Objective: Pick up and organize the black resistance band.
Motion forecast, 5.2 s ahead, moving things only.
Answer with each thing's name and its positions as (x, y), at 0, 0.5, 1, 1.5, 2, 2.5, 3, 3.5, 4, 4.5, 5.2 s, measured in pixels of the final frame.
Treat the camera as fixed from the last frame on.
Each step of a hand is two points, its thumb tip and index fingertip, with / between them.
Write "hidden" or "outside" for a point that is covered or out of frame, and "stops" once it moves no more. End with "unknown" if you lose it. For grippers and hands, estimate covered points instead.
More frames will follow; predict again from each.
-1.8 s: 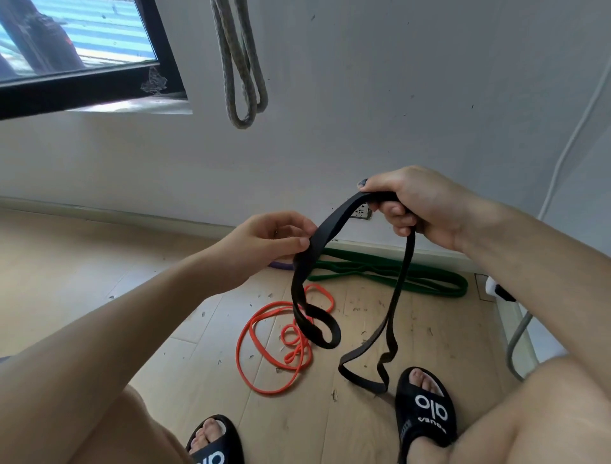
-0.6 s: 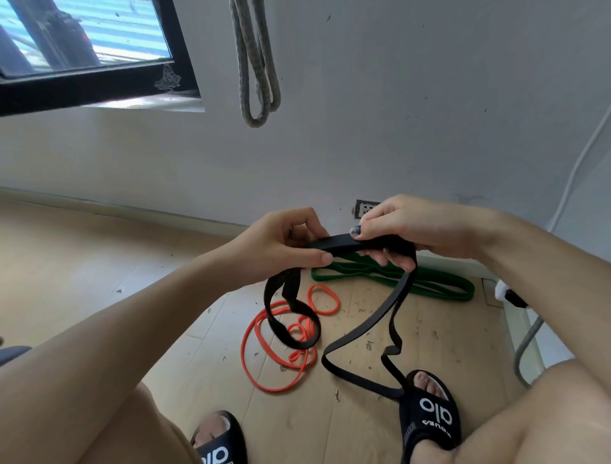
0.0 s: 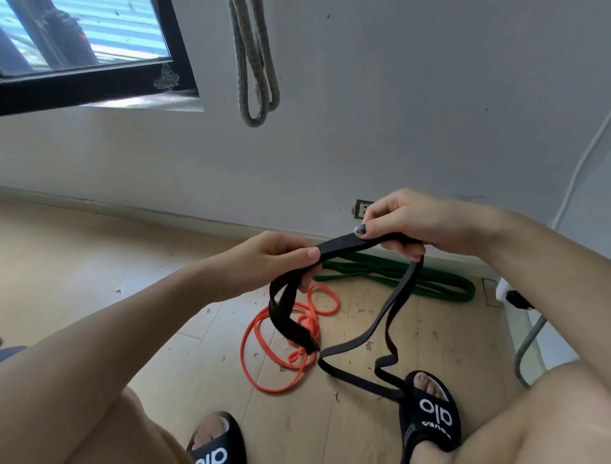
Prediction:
black resistance band: (344, 243) (330, 256) (356, 267) (361, 258) (384, 305) (384, 304) (399, 283) (397, 280) (380, 295) (375, 279) (363, 283)
left hand: (316, 251)/(310, 276) (319, 253)/(321, 270) (302, 271)/(307, 282) (303, 285)/(320, 276) (309, 270)/(322, 267) (312, 260)/(306, 263) (283, 262)/(283, 250) (273, 206)/(275, 208) (327, 273)/(328, 261) (285, 237)/(278, 244) (310, 230)/(307, 234)
right hand: (358, 234)/(371, 247) (333, 244)/(353, 268) (344, 252)/(343, 268) (335, 251)/(349, 263) (317, 257)/(332, 275) (319, 254)/(336, 277) (346, 226)/(361, 253) (343, 224)/(354, 246) (319, 251)/(339, 269) (350, 256)/(343, 238) (344, 260)/(333, 243)

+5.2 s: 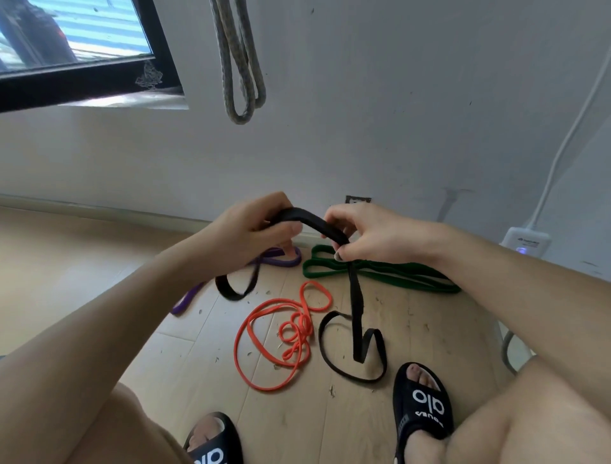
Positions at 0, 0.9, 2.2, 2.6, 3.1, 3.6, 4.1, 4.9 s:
black resistance band: (353, 277) (347, 272) (323, 209) (318, 210) (313, 221) (310, 220) (334, 298) (312, 251)
left hand: (299, 226)/(297, 230) (303, 251)/(299, 249) (315, 254)/(320, 237) (319, 254)/(318, 248) (299, 243)/(293, 246) (318, 266)/(324, 235) (343, 259)/(346, 233) (333, 266)/(329, 258)
right hand: (335, 255)/(323, 238) (319, 246)/(309, 219) (322, 225)/(311, 198) (320, 225)/(312, 194) (342, 240)/(333, 213) (319, 230)/(310, 199) (311, 220)/(308, 190) (331, 185)/(336, 162)

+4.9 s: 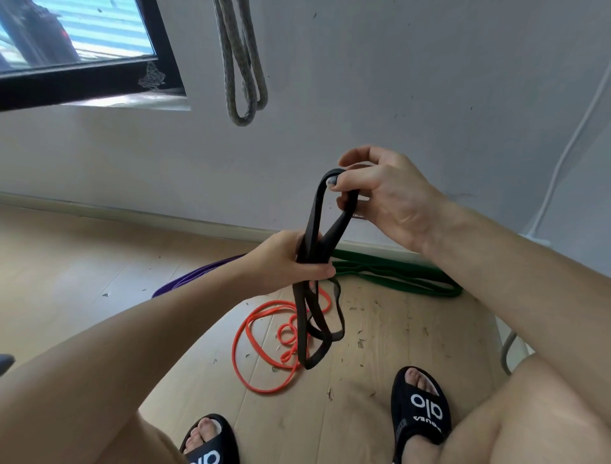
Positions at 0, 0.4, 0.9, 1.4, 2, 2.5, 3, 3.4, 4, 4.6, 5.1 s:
black resistance band: (312, 254) (311, 260) (302, 250) (287, 258) (297, 247) (302, 251) (309, 259) (310, 262) (324, 255) (328, 249) (330, 247)
left hand: (333, 268)/(329, 261) (332, 277)/(325, 273) (309, 281)/(301, 273) (296, 276)/(290, 276) (298, 269)/(297, 266) (300, 275)/(300, 270) (312, 271)/(309, 278) (309, 288)/(308, 274) (303, 283)/(313, 278) (310, 293)/(315, 278) (310, 275)/(317, 269)
right hand: (331, 188)/(337, 165) (348, 175)/(357, 157) (376, 172)/(372, 160) (366, 169)/(370, 159) (394, 161)/(398, 158) (403, 176)/(405, 174) (374, 228)/(365, 189) (322, 279)/(308, 260) (347, 255)/(355, 258) (355, 245)/(365, 252) (366, 241)/(371, 249)

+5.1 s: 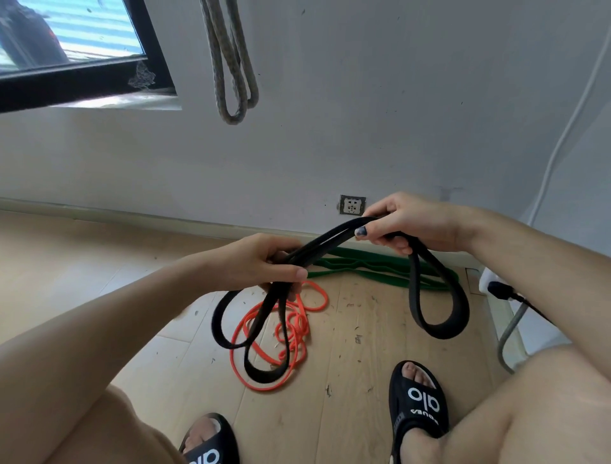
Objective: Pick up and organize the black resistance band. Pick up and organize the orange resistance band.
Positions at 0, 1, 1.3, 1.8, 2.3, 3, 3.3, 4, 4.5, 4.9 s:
black resistance band: (323, 244) (330, 241) (336, 243) (346, 265) (381, 278) (396, 290) (396, 290) (405, 295) (408, 294) (408, 282)
orange resistance band: (285, 336) (285, 336) (285, 336) (285, 336) (285, 336) (285, 336) (285, 336) (285, 336) (285, 336) (300, 327)
left hand: (302, 272)/(310, 266) (305, 270)/(308, 271) (302, 267)/(307, 266) (293, 280)/(290, 282) (340, 280)/(332, 287) (364, 299)/(361, 286) (360, 317)/(352, 289) (371, 313)/(363, 292) (338, 295)/(328, 287) (310, 303)/(309, 304)
right hand: (358, 237)/(363, 245) (369, 236)/(376, 243) (380, 245)/(390, 249) (403, 281)/(409, 279) (416, 295)/(420, 296) (427, 303)/(430, 297) (425, 311)/(428, 295) (451, 311)/(448, 304) (422, 299)/(422, 287) (357, 302)/(352, 290)

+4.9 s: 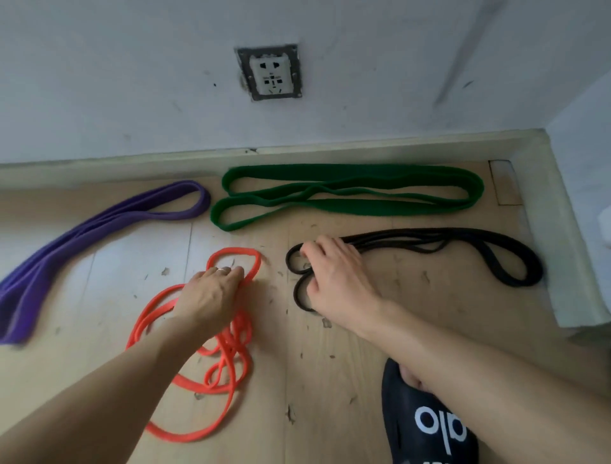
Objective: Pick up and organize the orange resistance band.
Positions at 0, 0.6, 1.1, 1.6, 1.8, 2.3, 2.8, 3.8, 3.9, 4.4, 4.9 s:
black resistance band: (411, 238) (426, 302) stops
left hand: (241, 282)/(240, 283) outside unknown
right hand: (316, 277)/(305, 254) outside unknown

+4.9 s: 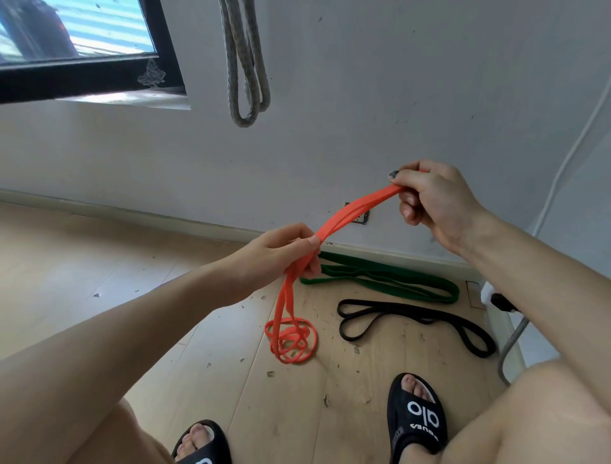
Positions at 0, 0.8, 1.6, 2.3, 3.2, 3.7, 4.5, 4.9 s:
orange resistance band: (288, 285) (300, 279) (281, 300) (303, 286) (313, 298) (291, 303) (261, 299) (269, 286)
left hand: (316, 239)/(320, 258) (322, 239)/(323, 244) (321, 239)/(322, 260) (312, 245)/(319, 261) (333, 266)/(327, 264) (323, 267)/(307, 278) (303, 246)/(295, 280) (284, 223)/(280, 237)
right hand: (393, 179)/(393, 182) (396, 181)/(398, 182) (316, 202)/(309, 223) (322, 208)/(337, 222) (332, 237)/(339, 253) (325, 226)/(329, 242) (337, 220)/(343, 235) (342, 214)/(354, 234)

